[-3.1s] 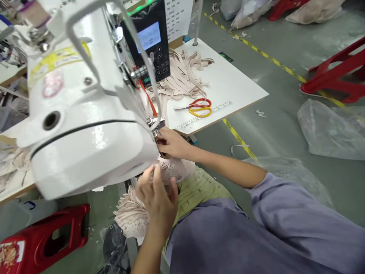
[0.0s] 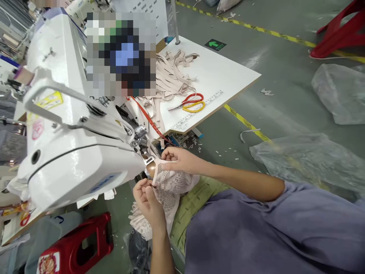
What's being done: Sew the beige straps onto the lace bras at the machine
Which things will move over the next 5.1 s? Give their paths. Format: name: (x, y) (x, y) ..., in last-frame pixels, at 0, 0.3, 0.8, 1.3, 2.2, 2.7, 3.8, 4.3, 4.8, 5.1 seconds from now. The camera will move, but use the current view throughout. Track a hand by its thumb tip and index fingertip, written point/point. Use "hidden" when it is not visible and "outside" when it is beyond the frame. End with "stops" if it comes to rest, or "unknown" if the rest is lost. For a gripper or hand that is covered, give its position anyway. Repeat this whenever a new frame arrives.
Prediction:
beige lace bra piece with strap: (173, 181) (189, 186) (186, 189) (181, 193) (171, 188) (176, 184) (172, 186) (167, 191) stops
left hand: (147, 186)/(146, 181) (164, 192)/(165, 186) (160, 189)/(170, 184) (76, 214)/(78, 221) (170, 194)/(174, 201) (182, 191)/(194, 186) (181, 192)/(184, 192) (172, 184)/(172, 181) (175, 187)/(175, 180) (180, 190)/(180, 187)
right hand: (160, 167)/(161, 161) (175, 174)/(173, 174) (175, 187)/(174, 186) (192, 180)/(193, 182) (170, 192)/(173, 192) (176, 167)/(179, 168) (183, 188)/(184, 185) (177, 185)/(173, 188) (177, 183)/(179, 185) (182, 186)/(183, 189)

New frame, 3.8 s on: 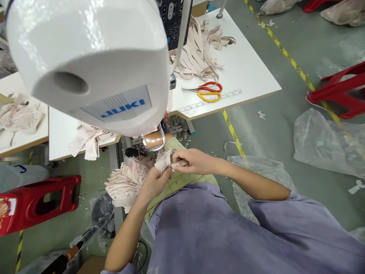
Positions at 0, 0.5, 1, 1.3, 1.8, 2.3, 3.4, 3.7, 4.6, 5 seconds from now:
beige lace bra piece with strap: (165, 161) (160, 164) (159, 162) (159, 162) (159, 161) (160, 160) (165, 157) (161, 158) (138, 150) (139, 147)
left hand: (173, 167)/(174, 169) (167, 158)/(166, 156) (169, 162)/(170, 156) (172, 165)/(172, 163) (172, 164)/(171, 163) (172, 164)/(174, 164) (174, 158)/(170, 160) (166, 161)/(166, 155) (151, 162)/(153, 150) (152, 159)/(153, 146)
right hand: (176, 165)/(177, 163) (172, 160)/(167, 162) (172, 159)/(172, 162) (176, 163)/(176, 166) (176, 164)/(177, 166) (180, 160)/(180, 157) (176, 160)/(176, 161) (176, 158)/(175, 160) unknown

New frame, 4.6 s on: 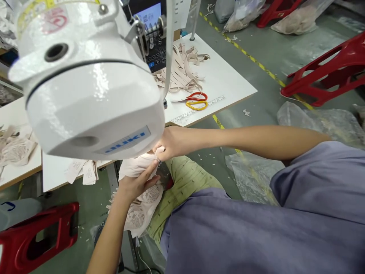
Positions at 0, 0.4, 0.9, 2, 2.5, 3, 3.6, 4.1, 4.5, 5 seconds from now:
beige lace bra piece with strap: (138, 167) (140, 164) (141, 166) (139, 169) (149, 166) (159, 163) (137, 172) (142, 166) (175, 167) (168, 176)
left hand: (153, 177)/(153, 165) (154, 175)/(153, 161) (163, 171)/(159, 153) (159, 171)/(157, 154) (158, 168)/(150, 150) (160, 164)/(150, 149) (161, 166)/(150, 149) (162, 168)/(138, 154) (197, 192)/(175, 168) (172, 169)/(176, 183)

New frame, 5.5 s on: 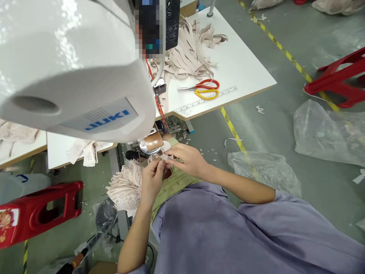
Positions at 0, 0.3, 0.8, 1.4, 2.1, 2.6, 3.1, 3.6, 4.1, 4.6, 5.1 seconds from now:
beige lace bra piece with strap: (161, 155) (167, 153) (172, 155) (169, 155) (159, 159) (158, 160) (155, 161) (159, 160) (161, 160) (156, 164) (171, 164)
red and yellow scissors: (203, 89) (203, 89) (202, 83) (215, 98) (182, 166) (186, 171) (178, 169) (183, 168) (194, 156) (203, 76) (203, 76)
left hand: (163, 161)/(168, 168) (164, 156)/(166, 165) (165, 160)/(163, 167) (161, 161)/(162, 163) (155, 162)/(159, 168) (150, 162)/(152, 169) (149, 161)/(153, 169) (154, 162)/(156, 169) (151, 160)/(152, 170) (165, 168)/(169, 175) (156, 177)/(174, 154)
right hand: (167, 160)/(164, 155) (167, 161)/(165, 162) (204, 85)/(202, 76) (216, 99)/(216, 97) (184, 172)/(177, 162) (188, 178)/(179, 164) (178, 173)/(171, 164) (181, 173)/(176, 165) (189, 156)/(186, 151) (171, 168)/(167, 169) (171, 154)/(174, 161)

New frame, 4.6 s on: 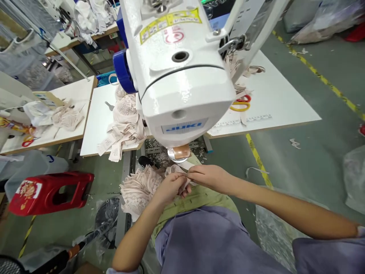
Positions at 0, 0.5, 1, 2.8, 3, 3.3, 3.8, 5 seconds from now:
beige lace bra piece with strap: (179, 172) (194, 176) (179, 176) (161, 167) (161, 165) (159, 164) (162, 162) (204, 176)
left hand: (189, 178)/(191, 186) (178, 184)/(196, 167) (207, 209)/(176, 161) (178, 169)/(172, 150) (178, 169)/(172, 150) (181, 170)/(173, 151) (187, 169)/(177, 149) (228, 219)/(212, 183)
right hand: (194, 180)/(188, 180) (200, 166)/(199, 173) (193, 151)/(193, 156) (180, 129)/(181, 129) (189, 127)/(189, 127) (193, 137)/(194, 137) (194, 149)/(196, 147) (227, 167)/(221, 170)

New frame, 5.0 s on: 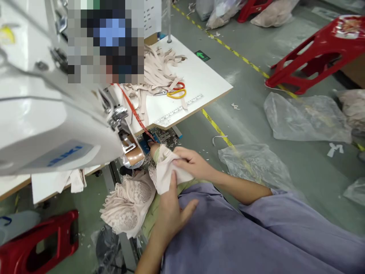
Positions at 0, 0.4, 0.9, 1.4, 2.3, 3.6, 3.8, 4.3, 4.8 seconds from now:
beige lace bra piece with strap: (169, 169) (164, 157) stops
beige lace bra piece: (137, 199) (130, 206) (155, 212) (181, 173) (164, 192) (142, 178) (142, 185) (134, 171) (133, 183)
beige strap: hidden hidden hidden hidden (168, 186) (139, 144) (134, 157) hidden hidden
left hand: (192, 200)/(174, 174) (122, 227)/(123, 239) (135, 200)/(136, 198) (196, 169)/(193, 179) (167, 184)/(172, 188) (135, 169)/(135, 161) (132, 168)/(137, 164) (134, 170)/(138, 160) (137, 167)/(142, 161)
right hand: (175, 157)/(173, 161) (178, 159)/(177, 153) (154, 229)/(163, 212) (181, 85)/(176, 76) (164, 183)/(161, 179) (137, 140)/(141, 141) (132, 138)/(136, 139) (130, 140)/(131, 140) (132, 139)/(133, 140)

